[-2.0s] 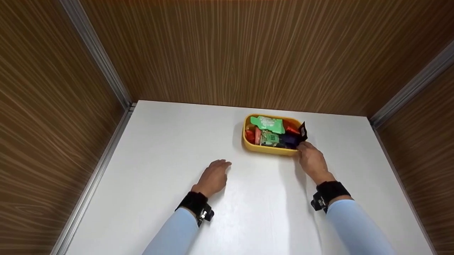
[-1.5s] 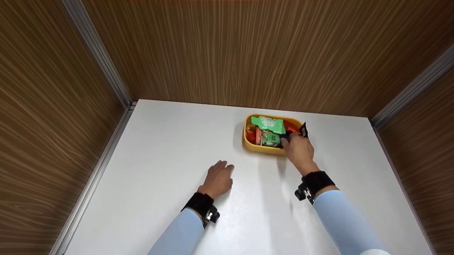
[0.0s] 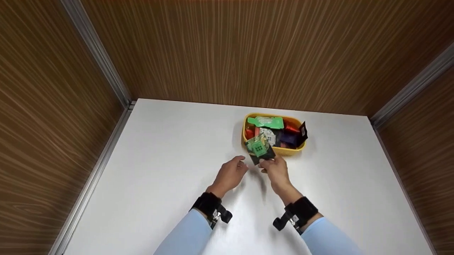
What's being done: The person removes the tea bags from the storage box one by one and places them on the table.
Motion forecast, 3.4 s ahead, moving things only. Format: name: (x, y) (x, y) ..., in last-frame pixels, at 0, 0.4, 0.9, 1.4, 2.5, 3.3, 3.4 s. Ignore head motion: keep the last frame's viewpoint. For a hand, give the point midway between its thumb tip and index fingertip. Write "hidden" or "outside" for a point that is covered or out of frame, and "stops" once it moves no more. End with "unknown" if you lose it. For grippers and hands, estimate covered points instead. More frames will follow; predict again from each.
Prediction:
green and black tea bag: hidden (247, 154) (238, 155) (198, 151) (185, 141) stops

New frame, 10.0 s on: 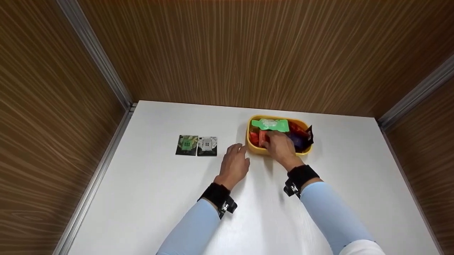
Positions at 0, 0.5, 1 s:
right hand: (269, 138) (285, 128) (281, 128)

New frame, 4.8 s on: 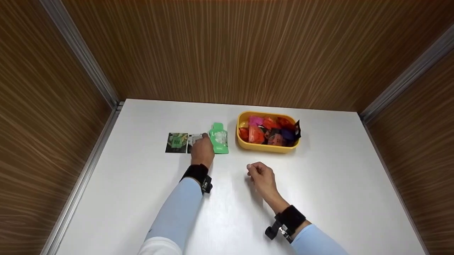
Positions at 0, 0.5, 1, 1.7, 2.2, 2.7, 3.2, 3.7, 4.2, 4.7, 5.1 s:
orange-red and black tea bag: (256, 135) (256, 135) (256, 135) (253, 133) (254, 132) (255, 132) (246, 147) (238, 163) (216, 171) (177, 169) (174, 166)
left hand: (211, 138) (218, 140) (245, 148) (251, 140) (252, 139) (249, 131) (246, 152) (235, 165) (213, 172) (172, 171) (167, 167)
right hand: (252, 165) (252, 166) (256, 154) (258, 130) (260, 128) (265, 126) (256, 149) (248, 167) (249, 179) stops

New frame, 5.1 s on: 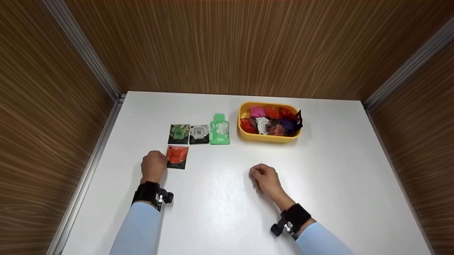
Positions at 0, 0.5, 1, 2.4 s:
left hand: (169, 158) (167, 158) (169, 156) (252, 129)
right hand: (254, 169) (254, 169) (254, 169) (261, 120)

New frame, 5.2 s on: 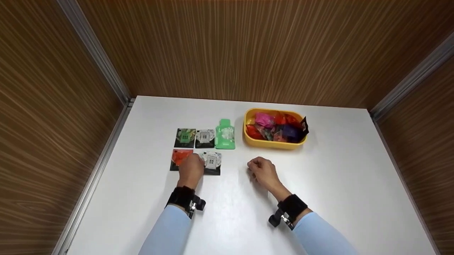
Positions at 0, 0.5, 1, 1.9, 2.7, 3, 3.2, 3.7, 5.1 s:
reddish-brown and black tea bag: (279, 137) (279, 137) (279, 137) (279, 137) (276, 134) (275, 133) (274, 132) (270, 131) (244, 160)
left hand: (206, 162) (197, 157) (196, 157) (240, 143) (263, 137) (261, 139) (260, 140) (259, 135) (249, 145)
right hand: (252, 163) (253, 164) (252, 165) (259, 152) (282, 126) (282, 126) (283, 125) (281, 122) (252, 157)

